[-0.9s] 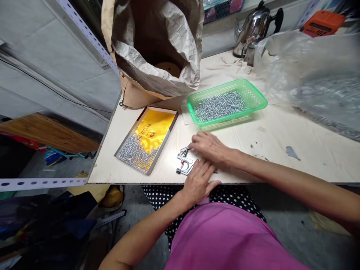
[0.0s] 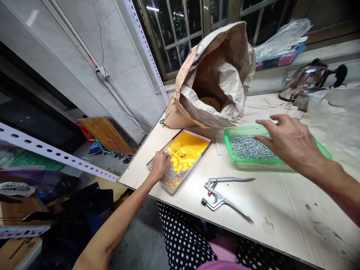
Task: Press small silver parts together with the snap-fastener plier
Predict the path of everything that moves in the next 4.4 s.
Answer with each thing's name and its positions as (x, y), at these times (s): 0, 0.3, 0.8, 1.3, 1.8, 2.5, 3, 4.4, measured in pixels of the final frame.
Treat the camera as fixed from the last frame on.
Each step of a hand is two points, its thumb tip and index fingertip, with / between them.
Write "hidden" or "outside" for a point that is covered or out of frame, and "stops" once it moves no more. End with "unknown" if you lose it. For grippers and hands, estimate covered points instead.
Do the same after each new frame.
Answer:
silver snap-fastener plier: (220, 197) (220, 197) (225, 187) (223, 186) (224, 194) (224, 197) (231, 199) (220, 198)
small silver part: hidden hidden (210, 189) (215, 194) (218, 207) (218, 210) hidden hidden
left hand: (170, 156)/(170, 158) (173, 157)/(172, 159) (212, 188)/(207, 191) (219, 196)/(213, 200) (228, 213)/(214, 212) (223, 213)/(214, 217) (236, 207)/(238, 185) (274, 260)/(268, 228)
right hand: (257, 131)/(256, 125) (234, 187)/(229, 183) (238, 195)/(236, 196) (238, 195)/(237, 197) (236, 207)/(233, 186) (238, 206)/(237, 188) (246, 213)/(245, 189) (228, 192)/(226, 191)

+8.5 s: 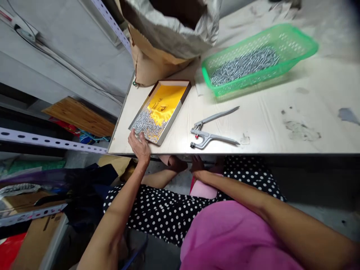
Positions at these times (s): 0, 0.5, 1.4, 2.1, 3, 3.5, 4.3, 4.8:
small silver part: hidden hidden (186, 131) (195, 138) (194, 144) hidden hidden hidden
left hand: (141, 133)/(134, 128) (147, 125)/(149, 122) (184, 129)/(185, 132) (195, 136)/(193, 142) (195, 143)/(194, 145) (199, 138)/(197, 132) (218, 131)/(214, 127) (218, 132)/(218, 117)

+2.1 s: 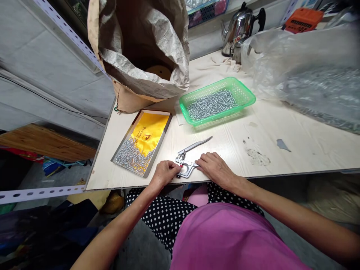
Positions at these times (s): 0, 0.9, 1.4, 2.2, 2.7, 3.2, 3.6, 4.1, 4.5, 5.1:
silver snap-fastener plier: (189, 161) (189, 163) (189, 164) (197, 158) (194, 153) (183, 159) stops
left hand: (181, 167)/(179, 172) (182, 173)/(181, 176) (185, 170)/(182, 163) (200, 161)/(196, 156) (200, 162)/(198, 148) (220, 182)/(213, 163) (221, 184)/(212, 164) (150, 157)/(150, 149) (142, 140)/(141, 133) (151, 147)/(153, 146)
right hand: (197, 167)/(197, 166) (199, 173)/(193, 146) (198, 168)/(194, 152) (204, 156)/(205, 153) (202, 157)/(204, 145) (185, 153)/(184, 152) (165, 162)/(166, 162) (200, 124)/(195, 118) (199, 158)/(194, 157) (201, 165)/(197, 165)

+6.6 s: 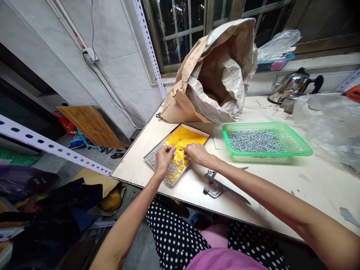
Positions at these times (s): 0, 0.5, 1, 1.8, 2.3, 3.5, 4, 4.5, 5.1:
silver snap-fastener plier: (217, 184) (217, 184) (217, 184) (218, 180) (221, 180) (222, 186) (220, 187) (223, 187) (232, 190)
small silver part: hidden hidden hidden (211, 184) (212, 186) (217, 198) (217, 199) hidden hidden
left hand: (176, 147)/(175, 149) (171, 155)/(172, 156) (172, 156)/(173, 157) (212, 182)/(208, 187) (213, 184)/(207, 190) (222, 200)/(214, 203) (223, 200)/(214, 203) (219, 193)/(215, 190) (238, 194)/(234, 186)
right hand: (186, 158)/(186, 155) (185, 159)/(184, 157) (186, 160)/(184, 156) (241, 194)/(238, 195) (246, 194)/(242, 197) (240, 201)/(235, 176) (239, 198)/(234, 174) (239, 197)/(237, 182) (242, 192)/(242, 188)

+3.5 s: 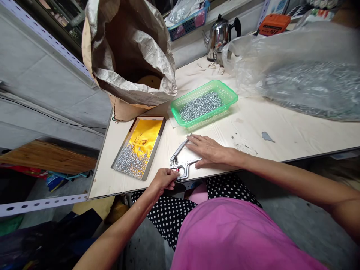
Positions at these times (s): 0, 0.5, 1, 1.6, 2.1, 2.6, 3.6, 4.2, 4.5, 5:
silver snap-fastener plier: (183, 160) (182, 162) (183, 161) (190, 160) (184, 159) (175, 165) (177, 165) (178, 160) stops
left hand: (182, 173)/(178, 178) (183, 173)/(177, 178) (177, 169)/(176, 168) (193, 161)/(190, 156) (195, 168)/(194, 156) (206, 179)/(201, 165) (145, 153)/(147, 155) (162, 172)/(165, 173) (165, 169)/(166, 172) (171, 168)/(167, 169)
right hand: (196, 166)/(188, 148) (195, 164)/(188, 146) (196, 163)/(192, 152) (196, 158)/(196, 155) (194, 161)/(194, 151) (179, 157)/(179, 157) (184, 144)/(182, 143) (190, 166)/(190, 165) stops

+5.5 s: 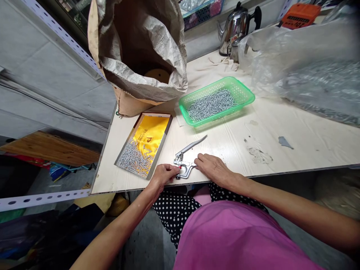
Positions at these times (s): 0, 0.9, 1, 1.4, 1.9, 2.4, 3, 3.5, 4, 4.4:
silver snap-fastener plier: (187, 160) (188, 161) (188, 161) (188, 161) (188, 163) (187, 164) (194, 163) (195, 162) (187, 156) (182, 157)
left hand: (183, 169)/(179, 172) (181, 172)/(177, 176) (181, 173)/(177, 177) (181, 172)/(177, 176) (185, 176)/(176, 180) (186, 175)/(177, 180) (197, 171)/(197, 154) (200, 165)/(195, 160) (184, 158)/(182, 147) (160, 176)/(163, 172)
right hand: (200, 165)/(199, 167) (200, 166)/(198, 169) (200, 165)/(198, 169) (200, 165)/(198, 168) (199, 170)/(196, 157) (201, 170)/(196, 150) (201, 169)/(198, 157) (203, 162)/(203, 159) (199, 164)/(192, 152) (176, 167)/(177, 169)

